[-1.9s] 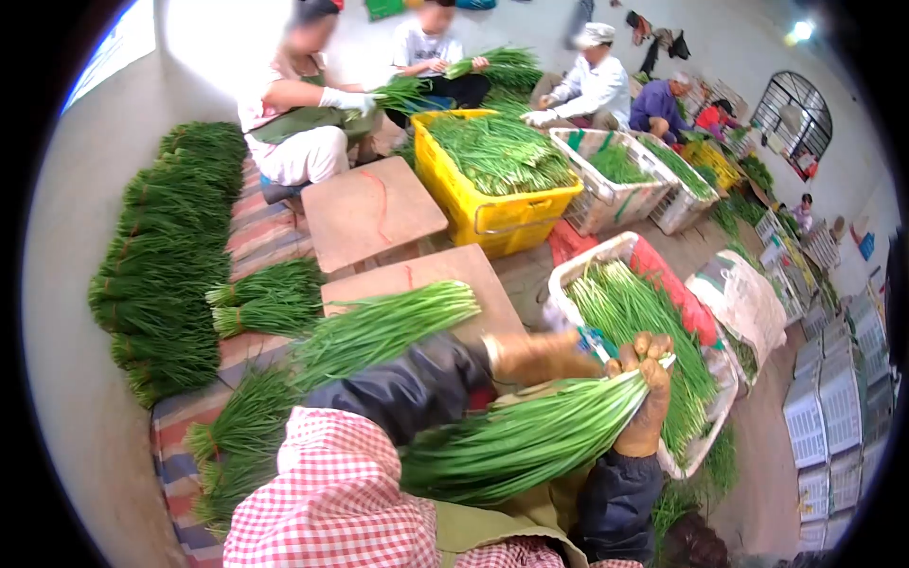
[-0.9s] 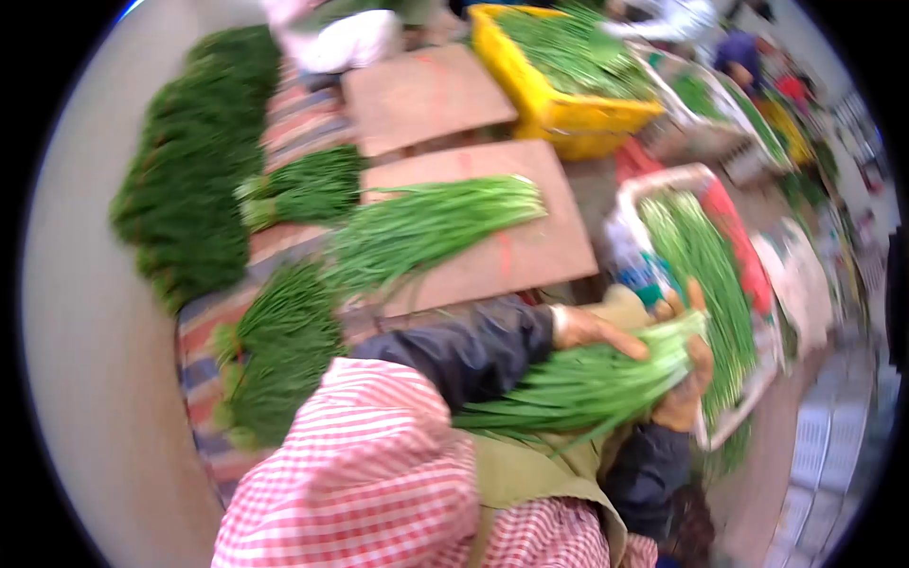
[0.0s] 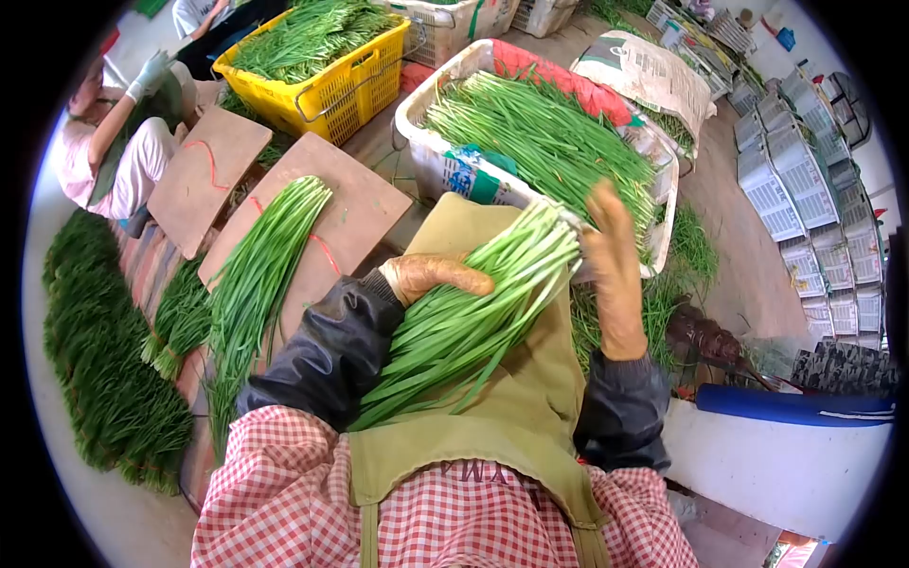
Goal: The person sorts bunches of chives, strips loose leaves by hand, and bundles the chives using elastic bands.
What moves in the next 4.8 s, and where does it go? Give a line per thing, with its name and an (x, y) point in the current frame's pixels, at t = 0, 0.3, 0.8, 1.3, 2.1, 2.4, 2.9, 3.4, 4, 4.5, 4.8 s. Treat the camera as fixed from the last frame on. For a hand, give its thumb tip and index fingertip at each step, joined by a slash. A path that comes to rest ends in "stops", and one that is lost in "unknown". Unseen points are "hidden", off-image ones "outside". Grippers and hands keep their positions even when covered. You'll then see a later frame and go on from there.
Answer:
bunch of green chives: (469, 312) (413, 287) (401, 313) (413, 252) (425, 298) (626, 139) (92, 284) (231, 262) (283, 225) (274, 255) (274, 255)
left hand: (480, 284)/(505, 283) (439, 217)/(457, 203) (428, 242)/(440, 252) (439, 206)/(457, 218) (404, 304)/(442, 263) (349, 211)/(327, 180) unknown
right hand: (586, 242)/(580, 213) (442, 260)/(420, 229) (403, 273)/(393, 278) (437, 214)/(424, 238) (550, 115)/(552, 88) unknown

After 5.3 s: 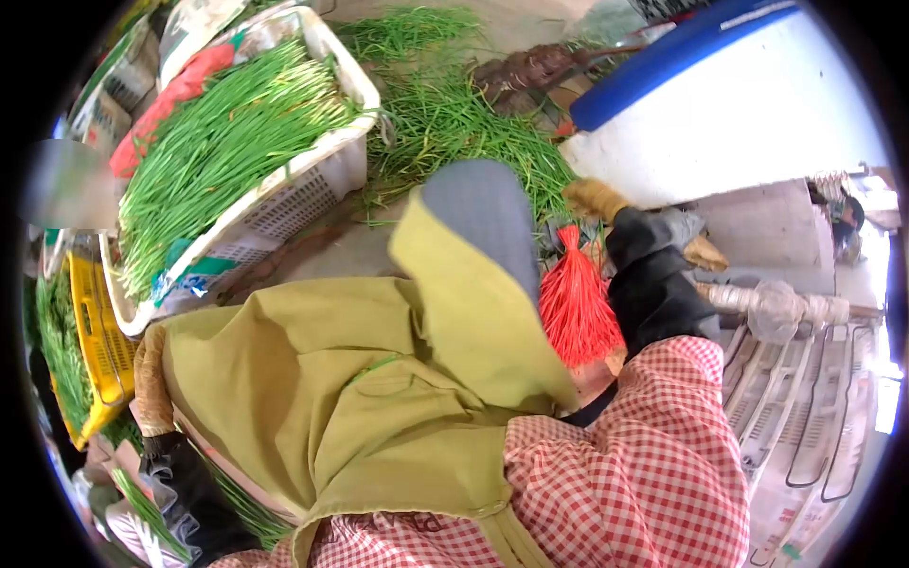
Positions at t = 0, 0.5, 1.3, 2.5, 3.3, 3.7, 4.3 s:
bunch of green chives: hidden hidden hidden (144, 194) (113, 208) (112, 113) (100, 230)
left hand: (153, 336)/(162, 324) (136, 433)/(135, 437) (143, 238)/(133, 231) (118, 234)/(121, 210) (97, 215)/(108, 186) (54, 233)/(91, 185) unknown
right hand: (561, 191)/(559, 196) (491, 241)/(495, 239) (235, 103)/(222, 79) (171, 167)/(162, 150) (110, 231)/(77, 221) unknown

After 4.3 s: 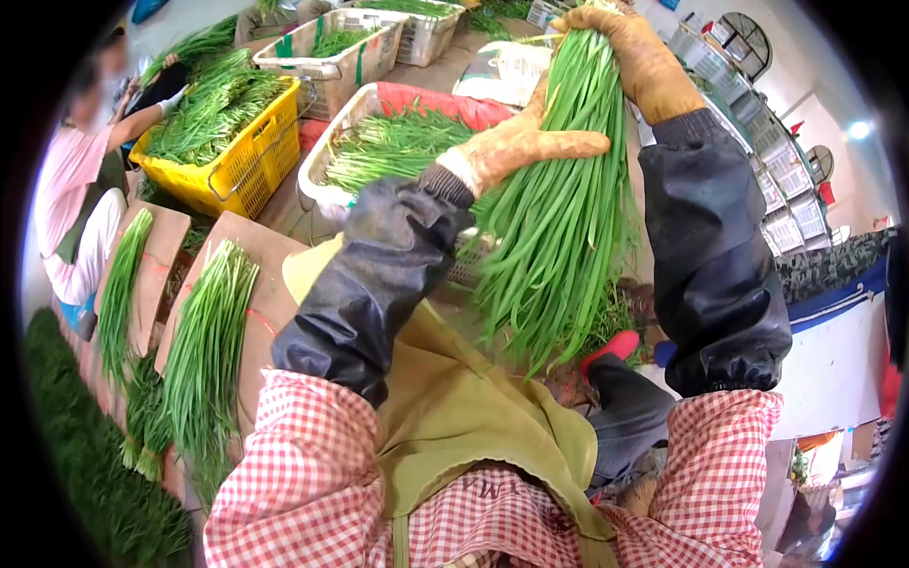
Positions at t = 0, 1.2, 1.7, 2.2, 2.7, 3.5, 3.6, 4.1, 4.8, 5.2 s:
bunch of green chives: (565, 199) (564, 257) (595, 349) (556, 324) (653, 251) (556, 341) (561, 340) (647, 295) (627, 290) (536, 264)
left hand: (600, 149)/(587, 90) (575, 189)/(578, 192) (542, 378)/(534, 363) (515, 328)/(514, 335) (582, 317)/(584, 355) (554, 361)/(552, 370) (550, 368)/(543, 377) (642, 272)/(622, 274) (602, 250)/(636, 255) (506, 196)/(564, 212)
right hand: (571, 17)/outside (553, 345)/(545, 341) (654, 342)/(657, 337) (610, 319)/(613, 320) (676, 285)/(677, 290) (575, 352)/(546, 351) (581, 354)/(557, 343) (548, 356)/(537, 354) (615, 337)/(600, 301) (581, 340)/(556, 333)

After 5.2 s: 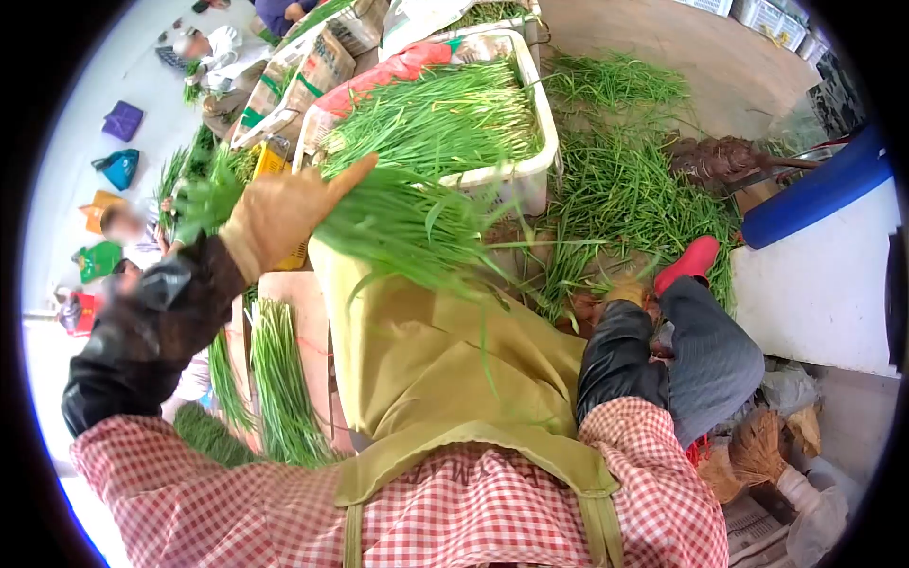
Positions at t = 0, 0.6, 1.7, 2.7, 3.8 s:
bunch of green chives: (386, 224) (414, 129) (388, 287) (365, 289) (352, 263)
left hand: (304, 193)/(374, 153) (341, 60)/(401, 32) (292, 330)/(284, 341) (317, 367)/(314, 384) (286, 313)/(291, 288)
right hand: (630, 244)/(599, 245) (573, 257)/(556, 261) (629, 165)/(624, 173) (451, 264)/(437, 260) (461, 246)/(458, 239)

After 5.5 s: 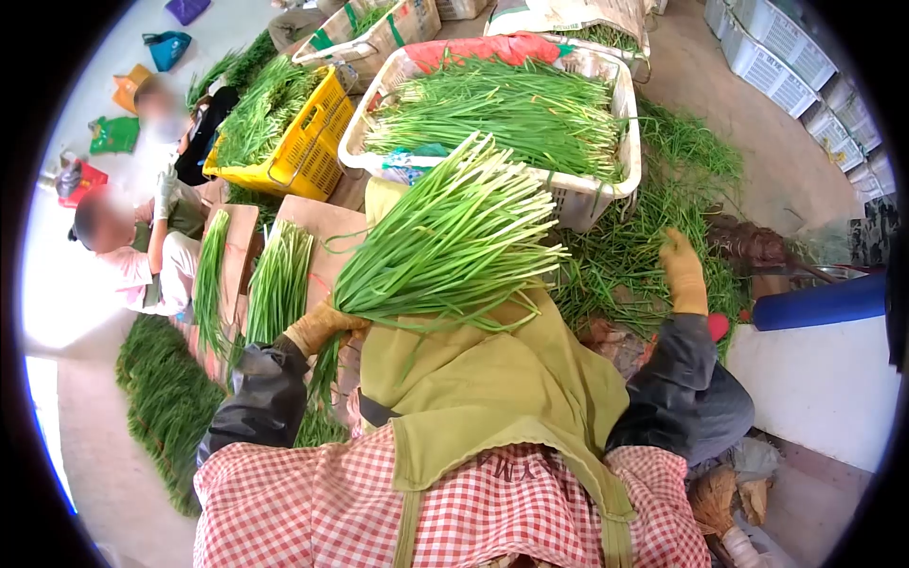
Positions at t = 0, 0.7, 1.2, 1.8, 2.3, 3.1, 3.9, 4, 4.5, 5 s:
bunch of green chives: (440, 248) (433, 245) (427, 245) (408, 251) (405, 252) (402, 251) (407, 255) (409, 253) stops
left hand: (368, 321)/(368, 319) (361, 324)/(365, 323) (352, 319)/(348, 334) (347, 327)/(350, 336) (340, 326)/(342, 340) stops
right hand: (668, 224)/(661, 217) (609, 197)/(620, 200) (551, 204)/(558, 206) (477, 207)/(475, 202) (475, 190)/(485, 187) (586, 192)/(574, 194) (505, 267)/(476, 274) (529, 268)/(511, 271) (505, 231)/(497, 229) (553, 202)/(563, 169)

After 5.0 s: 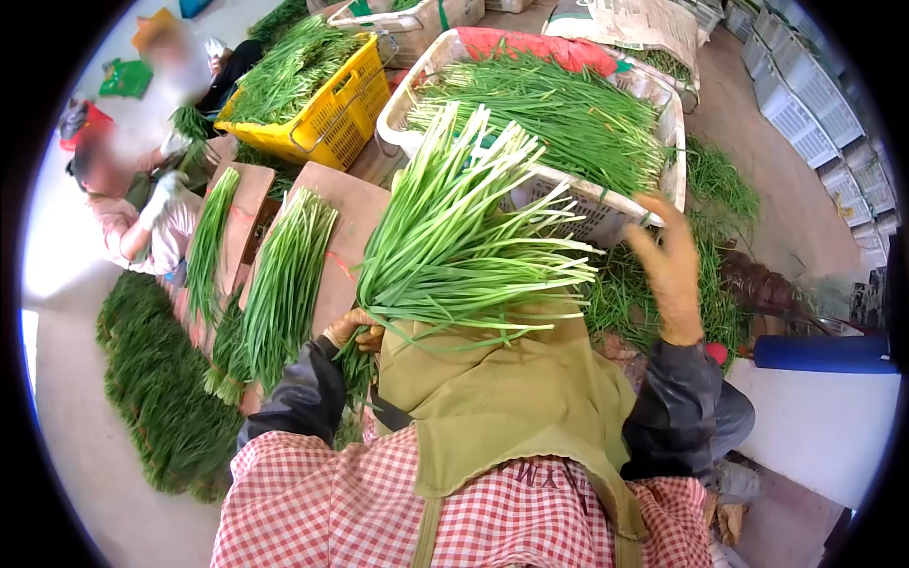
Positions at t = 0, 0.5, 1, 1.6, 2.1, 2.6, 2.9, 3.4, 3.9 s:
bunch of green chives: (457, 241) (454, 242) (455, 243) (445, 248) (443, 244) (472, 239) (518, 231) (687, 224) (479, 284)
left hand: (375, 314)/(366, 334) (372, 315)/(367, 335) (374, 314)/(372, 333) (372, 318)/(375, 334) (375, 315)/(376, 328) (375, 312)/(373, 325) (397, 202)/(394, 209) (586, 183)/(660, 154) (360, 325)/(400, 290)
right hand: (637, 232)/(647, 201) (564, 201)/(557, 198) (535, 226)/(528, 201) (645, 239)/(665, 219) (591, 246)/(583, 248) (546, 203)/(531, 174) (601, 242)/(590, 234) (635, 254)/(597, 235) (687, 261)/(683, 270)

